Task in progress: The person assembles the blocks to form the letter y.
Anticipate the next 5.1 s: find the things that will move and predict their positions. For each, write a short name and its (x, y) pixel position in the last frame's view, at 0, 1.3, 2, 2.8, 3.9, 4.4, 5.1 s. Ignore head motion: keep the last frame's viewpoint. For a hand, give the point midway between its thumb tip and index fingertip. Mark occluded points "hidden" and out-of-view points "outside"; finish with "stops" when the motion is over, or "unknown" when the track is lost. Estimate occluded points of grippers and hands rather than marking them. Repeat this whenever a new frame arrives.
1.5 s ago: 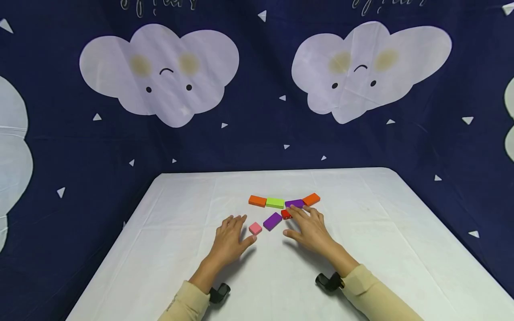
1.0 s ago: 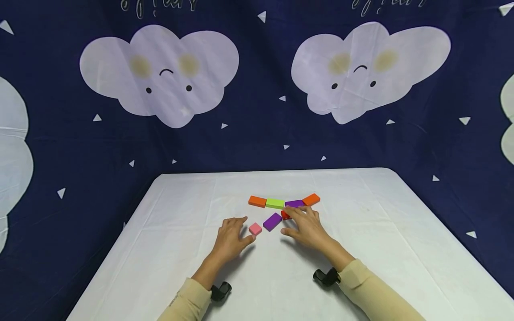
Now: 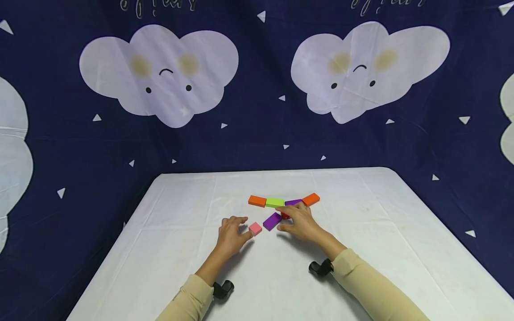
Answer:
small pink block: (255, 229) (255, 229) (256, 228) (254, 228) (250, 229) (253, 234) (264, 244)
purple rectangular block: (272, 221) (272, 221) (273, 221) (272, 222) (275, 220) (280, 224) (287, 231)
left hand: (251, 227) (254, 227) (256, 229) (255, 231) (251, 231) (255, 236) (266, 247)
right hand: (277, 219) (273, 218) (274, 219) (274, 220) (279, 219) (285, 222) (292, 229)

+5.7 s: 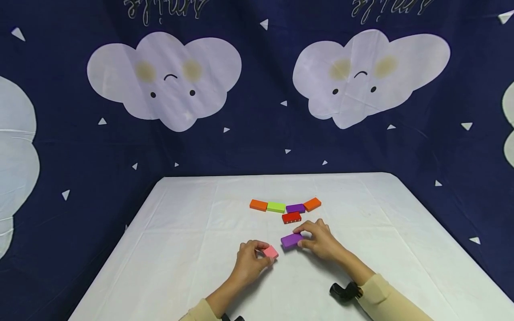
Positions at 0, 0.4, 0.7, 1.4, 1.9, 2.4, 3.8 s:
small pink block: (271, 253) (272, 255) (274, 258) (277, 261) (278, 260) stops
purple rectangular block: (292, 240) (292, 244) (294, 248) stops
left hand: (271, 255) (274, 258) (275, 261) (278, 264) (280, 263) (282, 262) (279, 258)
right hand: (296, 239) (297, 243) (298, 246) (297, 250) (297, 249) stops

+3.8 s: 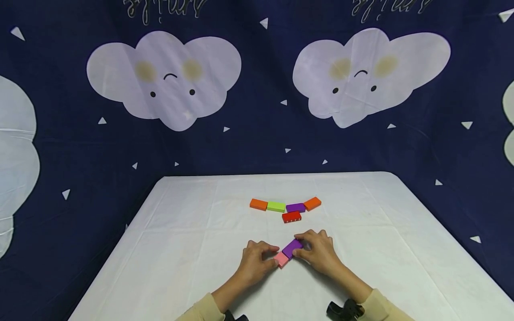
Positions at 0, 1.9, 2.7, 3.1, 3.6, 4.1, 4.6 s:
left hand: (279, 257) (282, 259) (284, 255) (286, 252) (289, 251) stops
right hand: (294, 246) (293, 244) (296, 237) (300, 230) (303, 222) (307, 214) (311, 205)

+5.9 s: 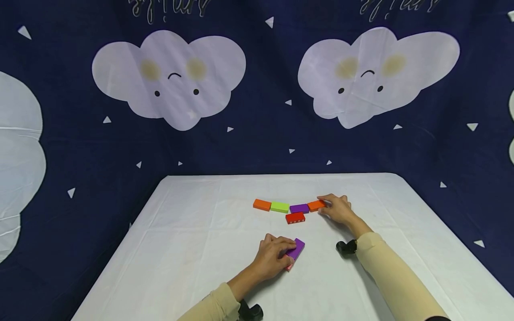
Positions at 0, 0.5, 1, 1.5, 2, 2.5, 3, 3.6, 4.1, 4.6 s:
orange rectangular block: (316, 205) (318, 206) (321, 205) (318, 208) (314, 219) (310, 231) stops
right hand: (321, 204) (324, 206) (328, 204) (325, 207) (321, 217) (315, 228) (313, 232) stops

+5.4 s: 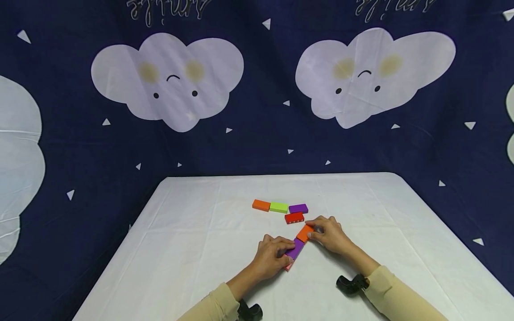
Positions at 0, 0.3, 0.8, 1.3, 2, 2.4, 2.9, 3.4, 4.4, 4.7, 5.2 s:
left hand: (295, 254) (295, 253) (295, 253) (295, 254) (283, 242) (271, 234) (262, 227) (260, 220) (259, 203) stops
right hand: (308, 229) (307, 229) (306, 229) (306, 228) (305, 231) (301, 238) (297, 242) stops

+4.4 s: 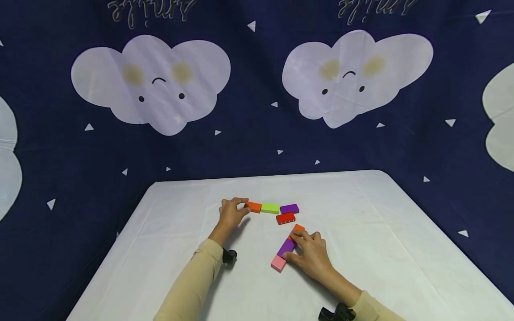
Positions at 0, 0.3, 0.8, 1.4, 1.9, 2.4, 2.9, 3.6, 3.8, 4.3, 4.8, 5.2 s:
orange rectangular block: (253, 207) (253, 207) (253, 207) (253, 208) (248, 208) (239, 210) (238, 217) (246, 232) (248, 236) (253, 246) (259, 252) (260, 254)
left hand: (249, 205) (249, 204) (249, 204) (248, 206) (243, 206) (234, 209) (232, 215) (240, 229) (242, 233) (248, 243) (253, 247) (255, 249)

